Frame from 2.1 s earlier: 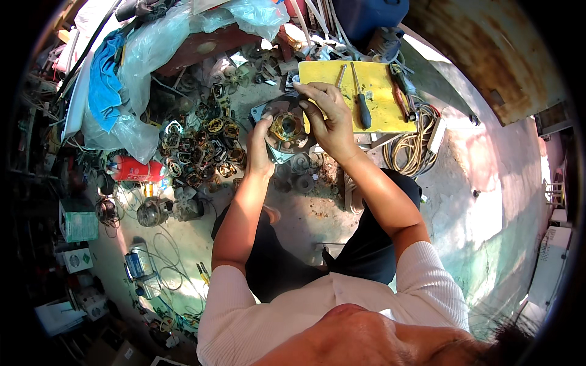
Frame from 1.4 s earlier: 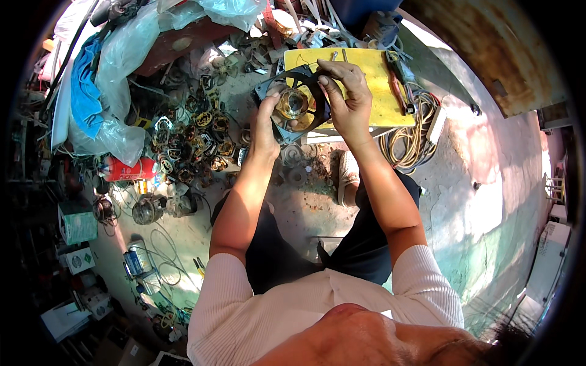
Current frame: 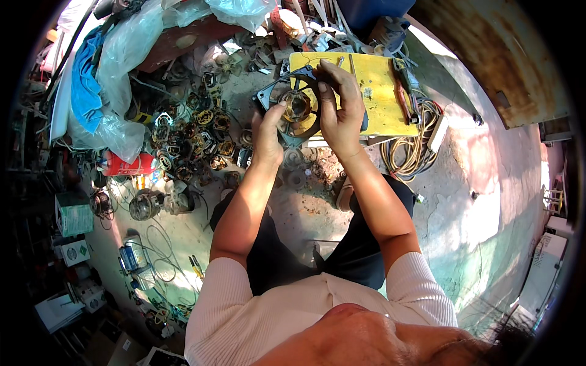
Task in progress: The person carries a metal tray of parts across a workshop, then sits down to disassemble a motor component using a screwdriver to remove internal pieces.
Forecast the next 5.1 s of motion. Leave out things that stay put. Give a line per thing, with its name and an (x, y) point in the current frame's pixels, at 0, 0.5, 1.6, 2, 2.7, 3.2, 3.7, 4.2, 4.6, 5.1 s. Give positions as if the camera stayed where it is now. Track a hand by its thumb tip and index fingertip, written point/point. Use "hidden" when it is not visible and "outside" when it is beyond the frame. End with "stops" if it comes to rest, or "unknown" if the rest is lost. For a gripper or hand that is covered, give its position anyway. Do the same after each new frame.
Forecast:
black square fan housing: (294, 105) (292, 107) (289, 112) (286, 110) (278, 106) (281, 107) (292, 106) (300, 106) stops
copper-wound stator: (295, 105) (297, 107) (290, 111) (286, 109) (282, 105) (284, 107) (296, 106) (304, 109) stops
small black screwdriver: hidden hidden hidden (388, 109) (306, 123) (309, 123) (309, 123) (310, 126) stops
left hand: (280, 101)/(281, 94) (292, 109)/(284, 93) (265, 113)/(275, 92) (263, 108)/(273, 96) (267, 96)/(267, 94) (272, 99)/(270, 95) (284, 98)/(285, 94) (301, 102)/(303, 93) (295, 98)/(299, 91) (297, 99)/(303, 92)
right hand: (320, 84)/(323, 63) (307, 91)/(314, 95) (372, 97)/(377, 93) (408, 72)/(402, 85) (311, 128)/(309, 119) (312, 127)/(311, 119) (313, 126)/(311, 127) (314, 127)/(307, 132) (313, 134)/(307, 124) (314, 124)/(311, 139)

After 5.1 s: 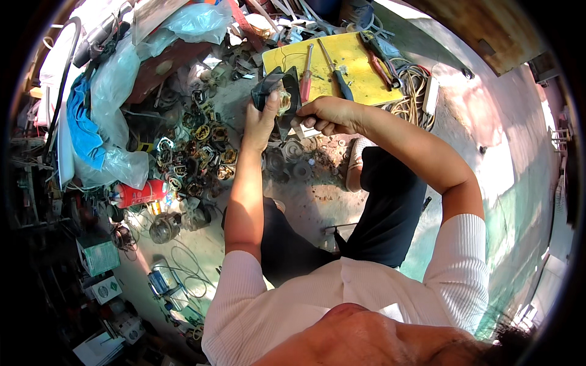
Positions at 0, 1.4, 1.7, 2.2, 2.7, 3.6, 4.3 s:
black square fan housing: (277, 98) (263, 100) stops
copper-wound stator: (282, 100) (263, 99) stops
small black screwdriver: (295, 115) (289, 87) (291, 83) (291, 80) (286, 84) hidden hidden
left hand: (273, 92)/(279, 84) (231, 89)/(257, 86) (231, 89)/(257, 85) (230, 89)/(257, 86) (229, 90)/(256, 87) (227, 93)/(251, 92) (228, 91)/(250, 95)
right hand: (297, 111)/(297, 125) (295, 91)/(288, 78) (290, 89)/(286, 74) (289, 87)/(286, 74) (287, 90)/(283, 75) (290, 93)/(284, 76) (288, 97)/(283, 79)

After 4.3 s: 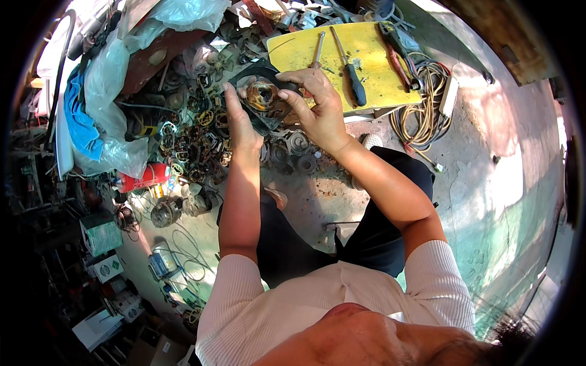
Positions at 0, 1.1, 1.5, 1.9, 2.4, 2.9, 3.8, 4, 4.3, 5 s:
small black screwdriver: hidden (288, 79) (287, 79) (287, 77) hidden hidden hidden (304, 91) (369, 77) (383, 65)
left hand: (223, 85)/(249, 88) (222, 85)/(248, 89) (223, 85)/(249, 88) (223, 85)/(251, 85) (222, 86)/(249, 86) (228, 85)/(252, 89) (248, 86)/(266, 81) (245, 86)/(265, 80) (244, 87)/(263, 81) (252, 90)/(258, 84)
right hand: (289, 95)/(284, 74) (294, 83)/(286, 66) (291, 82)/(286, 64) (289, 85)/(284, 66) (294, 85)/(285, 67) (290, 89)/(294, 93) (289, 110)/(290, 102) (306, 94)/(309, 87) (373, 75)/(373, 75) (376, 71)/(382, 63)

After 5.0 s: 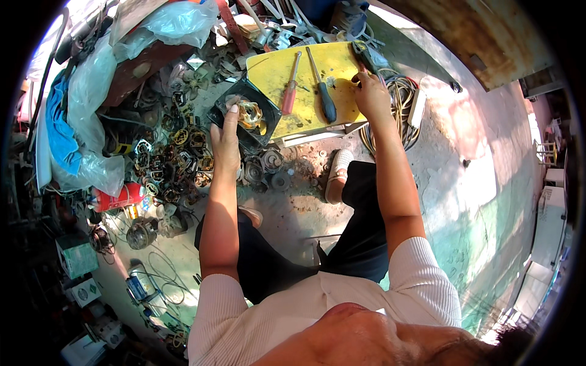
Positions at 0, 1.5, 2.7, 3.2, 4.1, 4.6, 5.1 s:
black square fan housing: (245, 114) (218, 109) (219, 115) (218, 120) (224, 120) (227, 119) (240, 123)
copper-wound stator: (248, 114) (221, 108) (220, 113) (221, 116) (226, 102) (259, 92) (264, 95)
small black screwdriver: (354, 82) (330, 89) stops
long screwdriver with dark blue handle: (321, 86) (281, 95) (252, 134) (253, 136) (243, 131) (252, 101) (262, 104)
left hand: (232, 107)/(237, 102) (198, 126)/(201, 107) (168, 122)/(190, 106) (169, 117)/(193, 109) (179, 120)/(208, 114) (217, 110)/(202, 113) (239, 120)/(215, 117)
right hand: (348, 88)/(353, 80) (305, 108)/(296, 87) (272, 148)/(266, 128) (272, 144)/(265, 126) (265, 138)/(260, 127) (272, 113)/(272, 107) (284, 111)/(281, 87)

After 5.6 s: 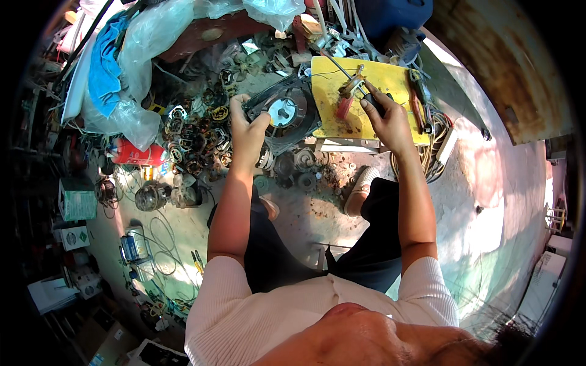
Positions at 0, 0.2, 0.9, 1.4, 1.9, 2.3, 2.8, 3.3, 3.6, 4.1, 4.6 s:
black square fan housing: (283, 113) (267, 110) (271, 110) (285, 109) (326, 136) (342, 141) (356, 141) (362, 141) (348, 135) (350, 116) (366, 137)
copper-wound stator: (353, 85) (379, 75) (370, 81) stops
long screwdriver with dark blue handle: (361, 90) (388, 84) (394, 100) (403, 96) (390, 94) stops
left hand: (265, 114)/(254, 99) (250, 110)/(238, 98) (253, 109)/(237, 96) (265, 108)/(257, 91) (307, 116)/(299, 105) (329, 135)/(321, 112) (343, 137)/(335, 118) (352, 138)/(346, 117) (335, 132)/(332, 113) (337, 132)/(345, 117) (357, 162)/(350, 127)
right hand: (365, 102)/(369, 84) (384, 92)/(392, 80) (403, 112)/(407, 105) (410, 110)/(411, 99) (365, 88)/(354, 86) (380, 84)/(365, 84) (409, 80)/(398, 78) (426, 85)/(417, 81) (411, 77)/(392, 70) (401, 80)/(392, 75) (399, 84)/(392, 80)

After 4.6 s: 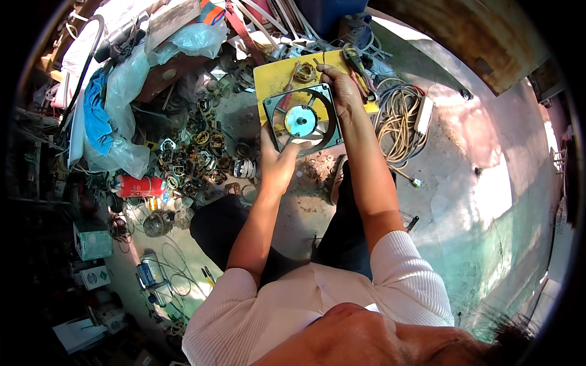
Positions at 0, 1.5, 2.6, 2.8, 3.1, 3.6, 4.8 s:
black square fan housing: (301, 120) (256, 193) (296, 212) (292, 216) (271, 210) (268, 275) (260, 265)
left hand: (294, 143)/(282, 115) (247, 223)/(233, 187) (308, 223)/(291, 198) (291, 214)/(263, 193) (269, 202)/(252, 173) (268, 235)/(278, 218) (288, 285)/(281, 266)
right hand: (323, 65)/(316, 64) (310, 170)/(311, 164) (267, 143)/(272, 167) (254, 160)/(255, 176) (245, 144)/(253, 170) (240, 219)/(266, 245) (287, 323)/(317, 310)

